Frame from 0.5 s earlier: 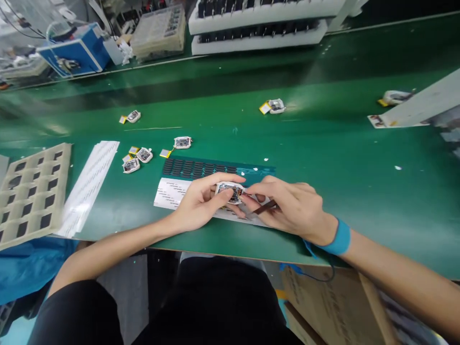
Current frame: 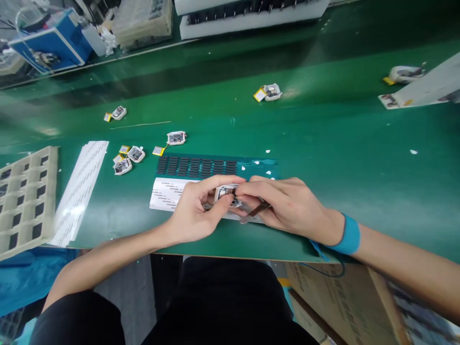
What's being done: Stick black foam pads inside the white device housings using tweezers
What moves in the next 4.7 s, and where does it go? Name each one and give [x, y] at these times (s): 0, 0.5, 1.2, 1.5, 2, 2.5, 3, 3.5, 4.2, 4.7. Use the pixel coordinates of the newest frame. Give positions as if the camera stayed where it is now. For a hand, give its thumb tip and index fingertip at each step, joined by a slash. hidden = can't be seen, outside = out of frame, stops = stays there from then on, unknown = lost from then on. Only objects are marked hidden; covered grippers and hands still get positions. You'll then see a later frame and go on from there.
metal tweezers: [257, 210] [262, 199] [268, 200] [262, 165] [254, 209] [244, 228] [262, 194] [297, 151] [271, 177] [312, 161]
white device housing with battery: [228, 196] [224, 198] [226, 200] [222, 197] [225, 196] [222, 199] [229, 203] [235, 206] [238, 202] [234, 206]
left hand: [235, 197]/[246, 185] [241, 197]/[238, 192] [240, 197]/[238, 193] [232, 197]/[232, 187] [232, 197]/[230, 186] [234, 194]/[222, 194] [239, 200]/[231, 194] [243, 204]/[252, 197] [239, 203]/[243, 198] [242, 207]/[248, 205]
right hand: [246, 193]/[238, 198] [244, 183]/[242, 187] [263, 172]/[250, 175] [268, 157]/[254, 154] [256, 186]/[239, 190] [248, 202]/[228, 193] [233, 196]/[249, 203] [266, 155]/[263, 187] [258, 185]/[261, 200] [282, 163]/[274, 185]

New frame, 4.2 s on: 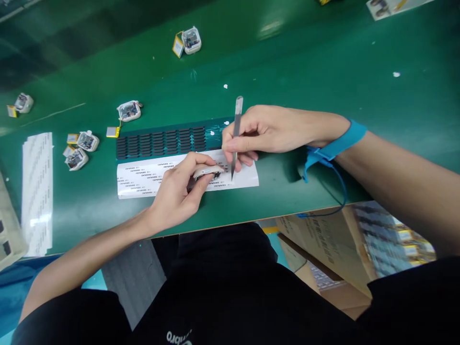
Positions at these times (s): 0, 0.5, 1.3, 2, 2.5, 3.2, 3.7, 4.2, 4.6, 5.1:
metal tweezers: [236, 137] [260, 99] [235, 127] [232, 129] [231, 129] [285, 75] [244, 124] [273, 100] [264, 125] [241, 174]
white device housing with battery: [208, 173] [201, 180] [207, 179] [206, 180] [210, 184] [197, 163] [207, 164] [213, 166] [139, 113] [159, 132]
left hand: [211, 174]/[215, 167] [209, 179]/[217, 174] [208, 188]/[221, 160] [207, 191]/[222, 167] [206, 180]/[223, 175] [195, 161]/[205, 146] [198, 164]/[209, 159] [201, 167]/[212, 165] [135, 111]/[147, 119] [171, 140]/[154, 149]
right hand: [219, 150]/[232, 166] [221, 111]/[229, 145] [210, 134]/[216, 160] [208, 138]/[212, 160] [208, 141]/[212, 163] [242, 87]/[231, 121] [223, 141]/[220, 150] [230, 124]/[224, 114] [222, 133]/[198, 130] [213, 163]/[192, 163]

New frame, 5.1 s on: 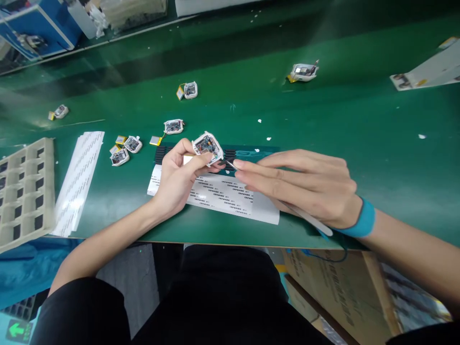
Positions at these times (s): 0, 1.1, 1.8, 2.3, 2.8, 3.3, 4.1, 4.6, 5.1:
metal tweezers: [280, 198] [266, 206] [284, 203] [297, 201] [279, 182] [289, 172] [193, 158] [208, 162] [218, 164]
white device housing with battery: [208, 149] [215, 156] [210, 149] [211, 149] [143, 81] [160, 99] [99, 109] stops
white device housing with battery: [190, 90] [190, 90] [190, 90] [190, 90] [190, 90] [190, 90] [191, 153] [194, 155] [196, 156]
left hand: [216, 157]/[198, 161] [233, 161]/[204, 162] [224, 153]/[200, 153] [225, 157]/[199, 152] [153, 79]/[145, 78] [172, 98]/[167, 96] [181, 146]/[199, 131] unknown
right hand: [250, 183]/[236, 180] [248, 189]/[228, 181] [252, 181]/[229, 174] [262, 176]/[241, 170] [264, 166]/[239, 160] [263, 162]/[244, 155] [193, 146]/[164, 145] unknown

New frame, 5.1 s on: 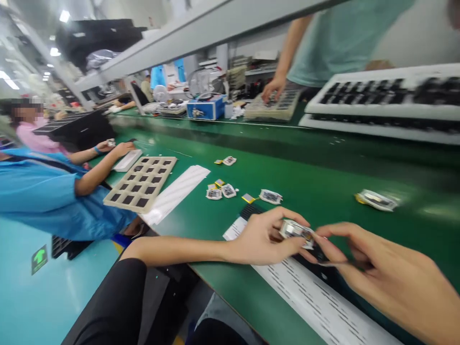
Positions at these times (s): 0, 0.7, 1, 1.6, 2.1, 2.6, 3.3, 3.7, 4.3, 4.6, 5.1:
metal tweezers: [338, 264] [326, 268] [335, 268] [334, 263] [346, 260] [326, 276] [291, 255] [289, 248] [312, 257] [320, 268] [322, 278]
white device housing with battery: [298, 234] [299, 232] [297, 230] [303, 238] [302, 238] [309, 242] hidden hidden [304, 237] [308, 237] [303, 239]
left hand: [320, 246]/[308, 226] [302, 239]/[311, 229] [306, 229]/[304, 227] [319, 237]/[310, 235] [321, 242]/[308, 235] [328, 247]/[311, 240] unknown
right hand: [316, 240]/[312, 241] [336, 244]/[311, 241] [329, 240]/[307, 234] [331, 236]/[313, 235] [320, 235]/[314, 232] [330, 244]/[304, 233] [301, 234]/[288, 223] [307, 233]/[290, 216] [313, 236]/[295, 223] [335, 242]/[308, 233] [323, 247]/[294, 230]

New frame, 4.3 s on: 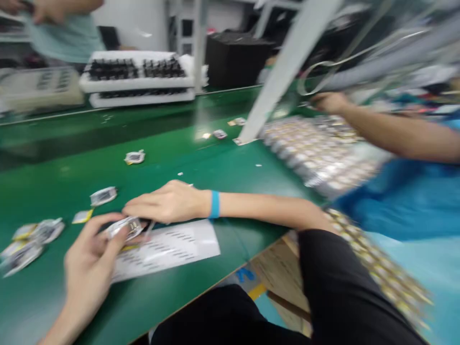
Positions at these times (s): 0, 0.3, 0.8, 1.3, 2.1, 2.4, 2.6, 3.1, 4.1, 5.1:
metal tweezers: [149, 228] [147, 237] [146, 248] [146, 202] [191, 195] [189, 194] [188, 195] [191, 184] [183, 214] [191, 185]
white device housing with battery: [124, 228] [119, 232] [115, 240] [135, 250] [162, 255] [164, 253] [164, 252] [160, 250] [170, 261] [136, 230]
left hand: [130, 228]/[121, 220] [127, 223]/[120, 221] [122, 228]/[113, 237] [144, 247]/[142, 237] [169, 253]/[177, 244] [170, 250]/[178, 244] [170, 251]/[179, 242] [163, 253]/[171, 239] [176, 269]/[181, 243] [130, 235]/[137, 223]
right hand: [138, 215]/[126, 214] [141, 212]/[131, 218] [135, 225]/[114, 230] [127, 214]/[137, 232] [179, 196]/[188, 215] [178, 209]/[187, 216] [176, 214]/[185, 217] [177, 191]/[183, 202] [163, 229]/[174, 242] [172, 192]/[170, 202]

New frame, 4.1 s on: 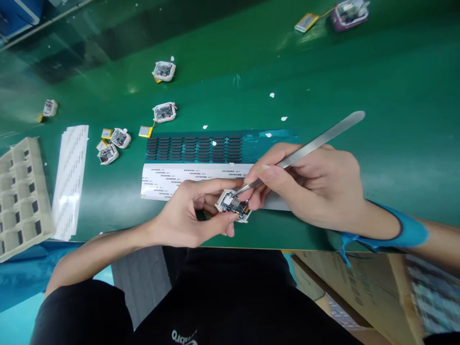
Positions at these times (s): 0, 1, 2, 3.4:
metal tweezers: [298, 153] [331, 95] [364, 97] [276, 227]
white device housing with battery: [234, 205] [203, 157] [244, 215] [204, 161]
left hand: [242, 218]/[254, 191] [197, 161]/[205, 148] [228, 196]/[234, 200] [220, 163]/[193, 171]
right hand: [250, 168]/[256, 190] [275, 108]/[257, 130] [288, 100]/[268, 106] [251, 197]/[225, 190]

